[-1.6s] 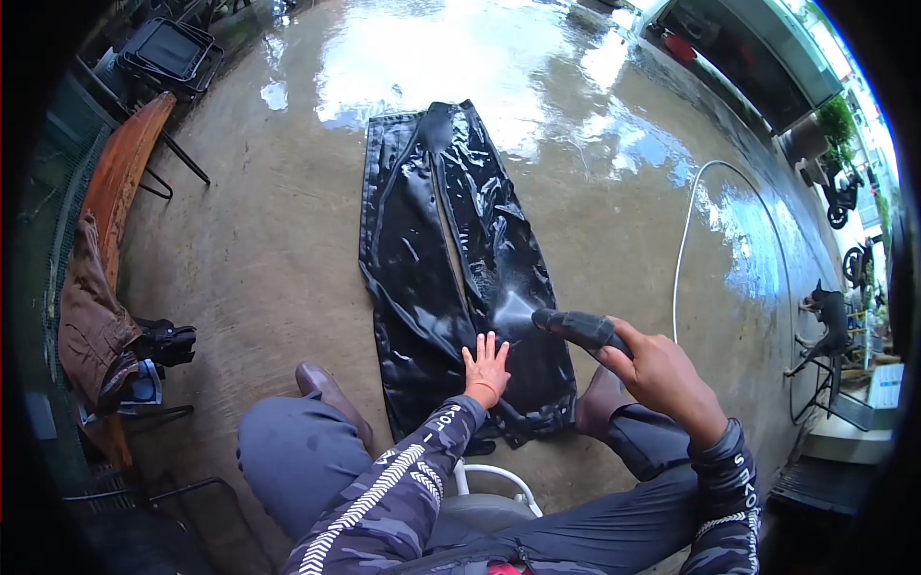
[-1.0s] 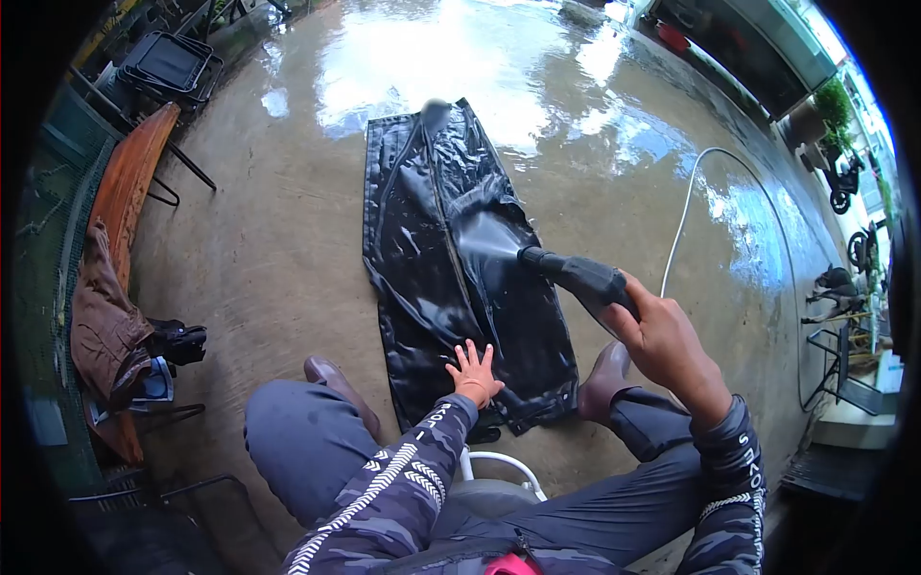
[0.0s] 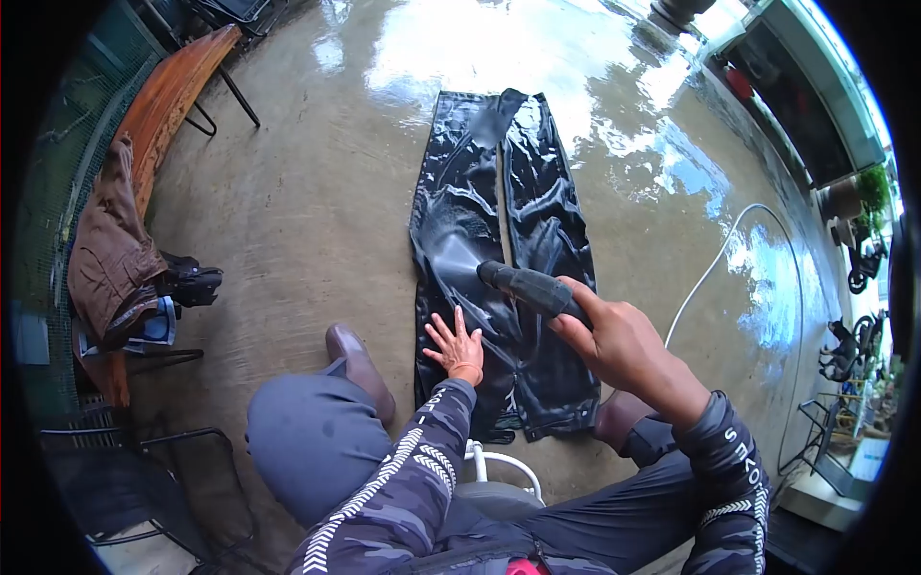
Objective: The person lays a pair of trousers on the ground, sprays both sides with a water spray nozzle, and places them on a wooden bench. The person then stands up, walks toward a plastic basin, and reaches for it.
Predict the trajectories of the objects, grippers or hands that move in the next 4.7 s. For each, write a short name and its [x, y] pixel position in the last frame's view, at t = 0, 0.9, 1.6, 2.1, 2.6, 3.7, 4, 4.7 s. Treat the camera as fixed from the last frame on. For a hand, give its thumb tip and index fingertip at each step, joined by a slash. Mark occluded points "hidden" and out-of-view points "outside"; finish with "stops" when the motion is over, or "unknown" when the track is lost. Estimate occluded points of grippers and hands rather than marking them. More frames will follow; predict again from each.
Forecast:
black water spray gun with hose: [537, 290] [484, 253] [493, 237] [477, 305] [511, 293] [516, 291] [511, 315] [571, 211]
right hand: [554, 325]/[560, 286] [497, 274]/[512, 248] [509, 264]/[517, 226] [501, 330]/[507, 294] [523, 309]/[535, 289] [537, 305]/[546, 292] [528, 326]/[534, 302] [582, 231]/[589, 223]

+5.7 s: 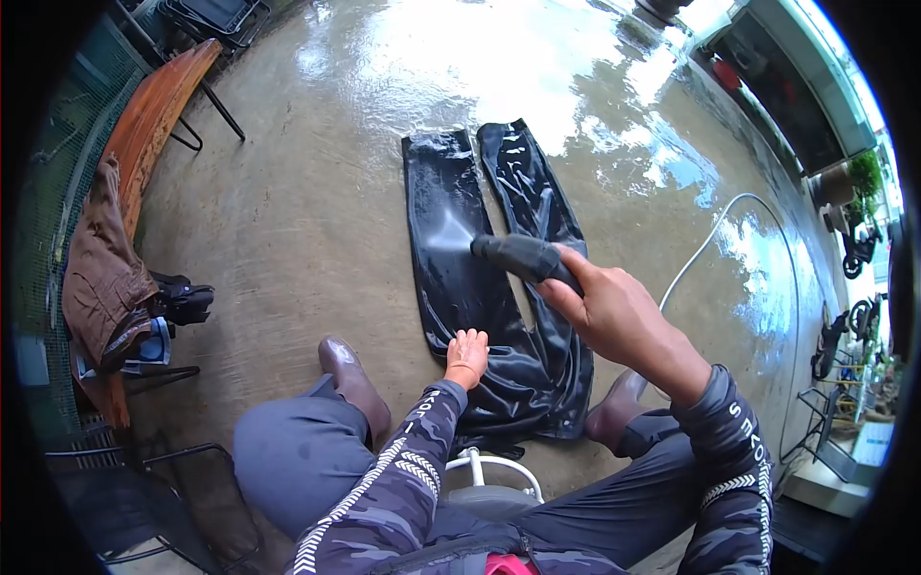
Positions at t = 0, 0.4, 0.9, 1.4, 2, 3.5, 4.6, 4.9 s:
black trousers: [489, 302] [498, 303] [516, 300] [513, 315] [518, 316] [511, 305] [512, 317] [502, 321]
black water spray gun with hose: [530, 259] [637, 260] [709, 290] [710, 310] [694, 311] [662, 236] [645, 250] [620, 273]
left hand: [488, 350]/[483, 344] [509, 347]/[504, 339] [565, 377]/[564, 363] [588, 393]/[593, 366] [593, 368]/[600, 362] [562, 389]/[567, 388] [560, 334]/[561, 333] [601, 371]/[599, 369]
right hand: [541, 283]/[552, 255] [662, 284]/[658, 269] [725, 318]/[720, 305] [725, 331]/[721, 322] [709, 328]/[707, 313] [672, 260]/[671, 247] [660, 274]/[659, 258] [637, 302]/[635, 282]

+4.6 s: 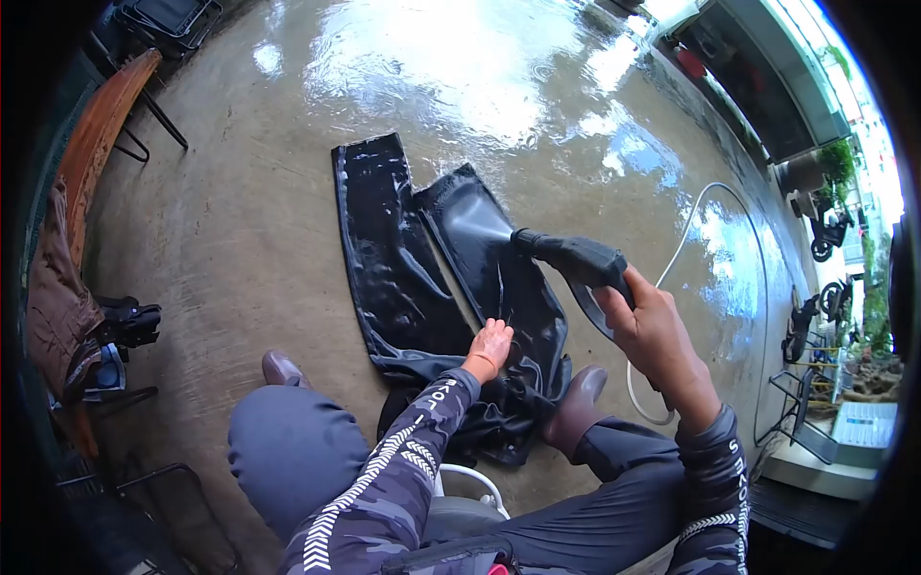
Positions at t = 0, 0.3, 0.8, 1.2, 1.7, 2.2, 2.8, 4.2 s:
black trousers: [453, 323] [442, 328] [459, 342] [466, 341] [462, 342] [462, 336] [452, 339] [459, 354]
black water spray gun with hose: [580, 260] [552, 286] [593, 281] [617, 265] [583, 280] [582, 270] [529, 296] [446, 347]
left hand: [505, 339]/[506, 337] [552, 377]/[549, 375] [442, 263]/[433, 246] [462, 265]/[464, 261] [461, 276]/[463, 272] [473, 284]/[475, 283] [464, 331]/[440, 298] [477, 358]/[478, 353]
right hand: [597, 290]/[599, 268] [571, 322]/[571, 296] [607, 309]/[607, 283] [629, 293]/[628, 268] [599, 308]/[600, 282] [599, 298]/[603, 269] [560, 328]/[562, 285] [466, 375]/[479, 335]

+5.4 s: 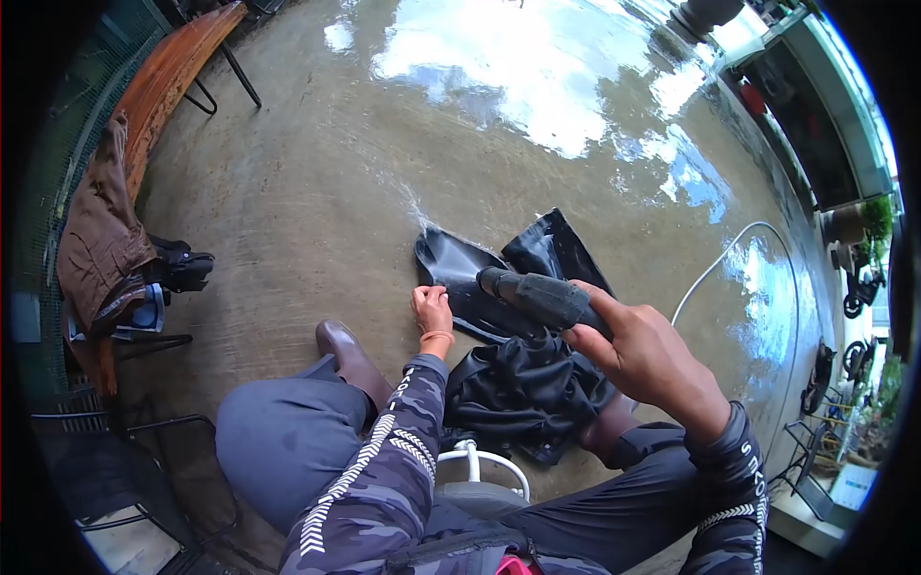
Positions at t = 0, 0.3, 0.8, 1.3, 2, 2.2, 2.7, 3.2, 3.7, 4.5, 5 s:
black trousers: [515, 345] [516, 348] [517, 342] [533, 341] [536, 343] [533, 314] [499, 147] [589, 1] [581, 274] [653, 261] [528, 418]
black water spray gun with hose: [541, 298] [533, 306] [540, 286] [761, 306] [762, 366] [776, 370] [796, 384] [683, 398] [671, 433] stops
left hand: [445, 295]/[443, 290] [437, 296]/[430, 286] [430, 293]/[419, 282] [446, 251]/[443, 236] [531, 218]/[536, 209] [579, 62]/[592, 54] unknown
right hand: [565, 332]/[570, 284] [556, 343]/[560, 301] [556, 327]/[562, 278] [777, 333]/[766, 339] [779, 387]/[767, 392] [788, 393]/[777, 389] [797, 405]/[784, 401] [672, 425]/[687, 387] [642, 439]/[675, 386] unknown

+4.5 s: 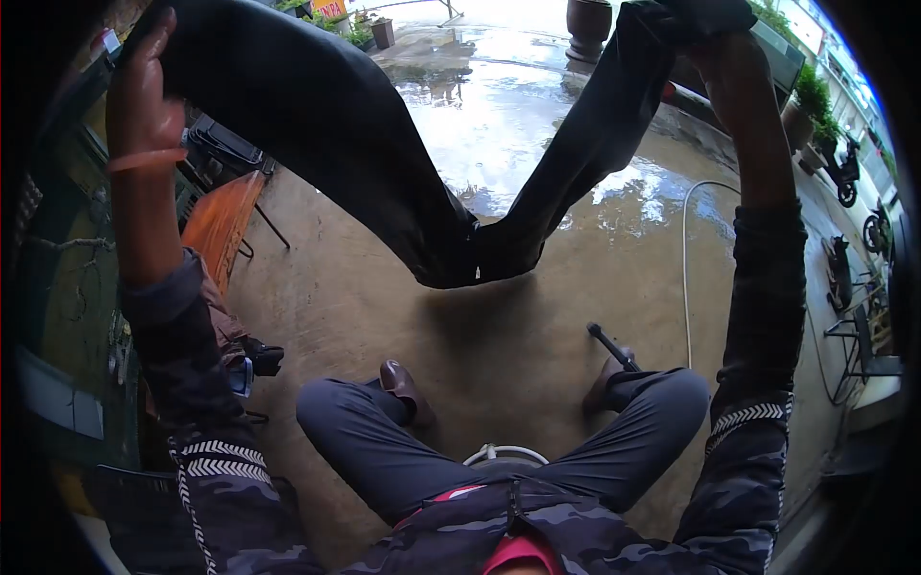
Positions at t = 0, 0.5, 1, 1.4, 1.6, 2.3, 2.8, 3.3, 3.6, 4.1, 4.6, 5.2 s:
black trousers: [453, 223] [480, 346] [472, 161] [489, 170] [489, 257] stops
black water spray gun with hose: [610, 346] [610, 346] [610, 346] [610, 346] [593, 322] [588, 320] [600, 275] [600, 345] [598, 340] [602, 338] [601, 318] [587, 276]
left hand: [165, 15]/[176, 7] [317, 31]/[327, 29] unknown
right hand: [691, 11]/[666, 10] [581, 63]/[580, 68] outside [613, 278]/[588, 275] [593, 354]/[582, 339] [587, 330]/[597, 327] [619, 290]/[614, 298] [610, 351]/[615, 345] [610, 343]/[611, 337] [615, 345]/[617, 340] [614, 319]/[623, 323] [595, 277]/[604, 282]

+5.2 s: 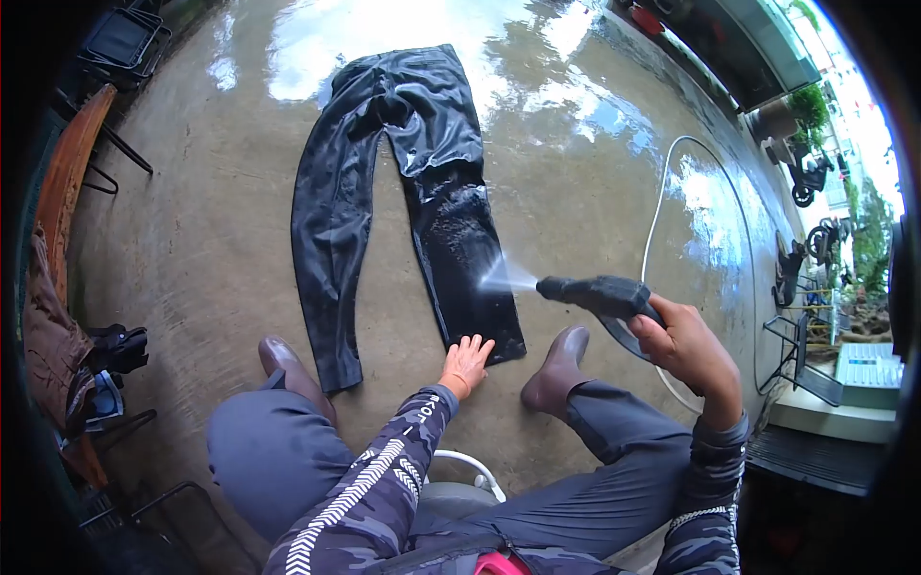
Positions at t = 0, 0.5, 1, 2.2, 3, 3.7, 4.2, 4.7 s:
black trousers: [406, 194] [406, 201] [407, 209] [407, 231] [400, 234] [397, 247] [398, 242] [396, 249]
black water spray gun with hose: [604, 296] [579, 297] [585, 284] [568, 366] [465, 455] [488, 426] [460, 473] [495, 425]
left hand: [482, 370]/[490, 345] [503, 386]/[508, 379] [493, 399]/[508, 390] [413, 390]/[418, 375] [382, 386]/[371, 385] [399, 411]/[389, 396] [355, 395]/[353, 386] [392, 406]/[385, 405]
right hand: [631, 320]/[633, 319] [599, 323]/[600, 306] [602, 315]/[605, 308] [596, 420]/[599, 381] [492, 496]/[495, 446] [516, 480]/[518, 423] [492, 517]/[494, 466] [526, 481]/[525, 421]

